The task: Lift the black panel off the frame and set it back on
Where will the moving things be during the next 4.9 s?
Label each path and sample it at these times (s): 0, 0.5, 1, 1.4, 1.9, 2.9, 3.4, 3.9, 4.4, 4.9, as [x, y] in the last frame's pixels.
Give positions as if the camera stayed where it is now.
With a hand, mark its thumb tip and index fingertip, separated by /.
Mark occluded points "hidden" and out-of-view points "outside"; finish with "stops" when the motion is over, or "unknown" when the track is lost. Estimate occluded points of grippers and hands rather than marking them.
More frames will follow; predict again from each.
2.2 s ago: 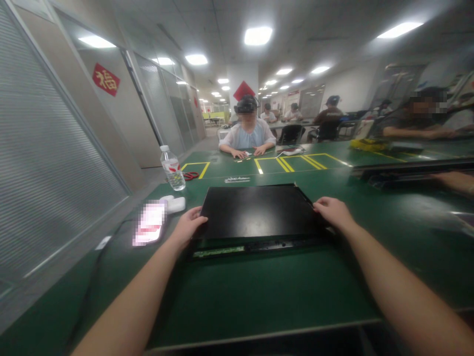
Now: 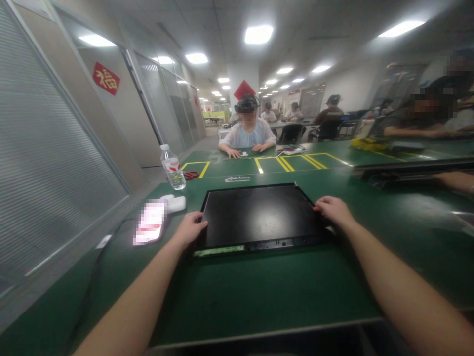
left hand: [209, 223]/[209, 218] [208, 223]/[209, 219] [207, 223]/[209, 219] [205, 221]/[205, 212] [199, 222]/[200, 222] [200, 218]/[200, 216] [200, 215]/[198, 208] [204, 214]/[200, 204] [204, 214]/[207, 204] [205, 210]/[204, 208]

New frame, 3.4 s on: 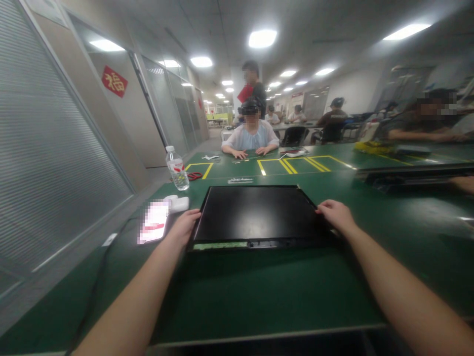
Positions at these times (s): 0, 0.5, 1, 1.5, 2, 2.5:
left hand: [204, 215]/[202, 209] [207, 214]/[203, 205] [207, 215]/[210, 204] stops

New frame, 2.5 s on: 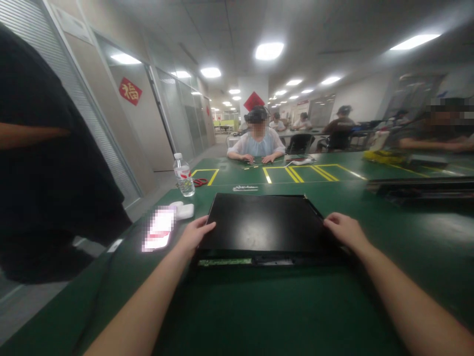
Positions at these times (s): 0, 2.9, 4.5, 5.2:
flat black screen panel: [267, 222] hidden hidden [273, 215]
left hand: [217, 224]/[215, 217] [209, 231]/[210, 225] [207, 226]/[208, 218] [207, 218]/[212, 215]

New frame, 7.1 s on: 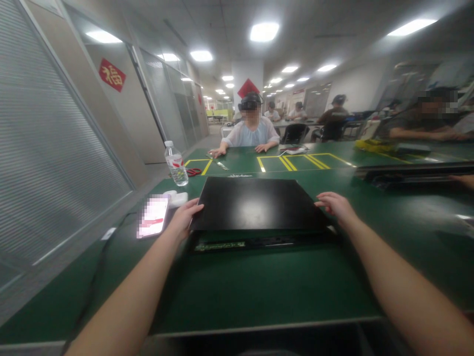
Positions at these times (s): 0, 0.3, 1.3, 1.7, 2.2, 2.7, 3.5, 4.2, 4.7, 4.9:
flat black screen panel: [256, 204] [257, 205] [260, 207] [260, 207] [261, 207] [261, 208] [262, 211] stops
left hand: [204, 208]/[205, 199] [204, 208]/[206, 201] [209, 211]/[209, 204] [211, 211]/[209, 205] [212, 211]/[209, 205] [210, 211]/[208, 205] [212, 217]/[210, 215] [209, 219]/[208, 222] [208, 219]/[208, 217] [211, 220]/[209, 211]
right hand: [319, 199]/[318, 199] [318, 201]/[318, 202] [315, 205]/[316, 208] stops

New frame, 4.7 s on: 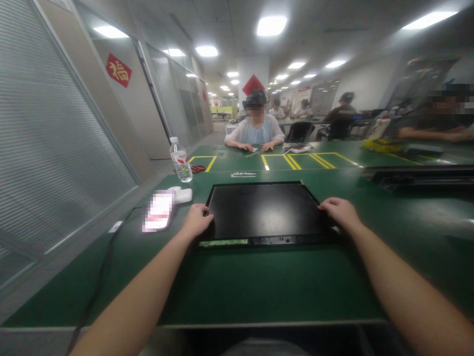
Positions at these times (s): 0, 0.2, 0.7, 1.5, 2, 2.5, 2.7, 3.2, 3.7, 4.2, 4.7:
left hand: [212, 216]/[212, 214] [214, 217]/[213, 208] [221, 233]/[224, 225] [221, 238]/[218, 236] [220, 238]/[216, 238] [206, 215]/[201, 217] [205, 216]/[200, 222] [202, 213]/[200, 216] [207, 210]/[207, 204] [215, 211]/[210, 206] [213, 215]/[209, 210]

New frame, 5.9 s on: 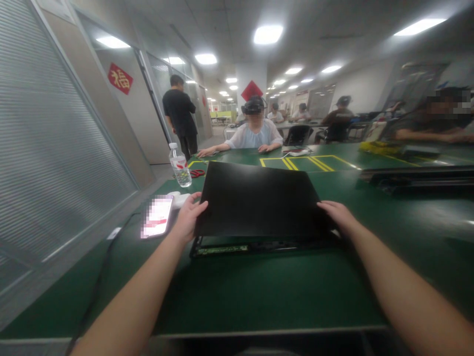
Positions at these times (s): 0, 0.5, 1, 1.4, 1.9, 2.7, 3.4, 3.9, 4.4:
flat black screen panel: [261, 202] [263, 191] [264, 190] [264, 199] [264, 203] [263, 204] [263, 205] [263, 207] [262, 209]
left hand: [210, 203]/[202, 195] [206, 201]/[204, 188] [209, 204]/[204, 190] [212, 210]/[208, 197] [214, 212]/[206, 201] [217, 212]/[207, 202] stops
right hand: [318, 204]/[316, 204] [322, 199]/[317, 185] [319, 201]/[322, 192] [317, 205]/[319, 199] [316, 206]/[319, 202] [316, 206]/[319, 203] [316, 207]/[317, 203] [314, 208]/[316, 203] [311, 207]/[313, 203]

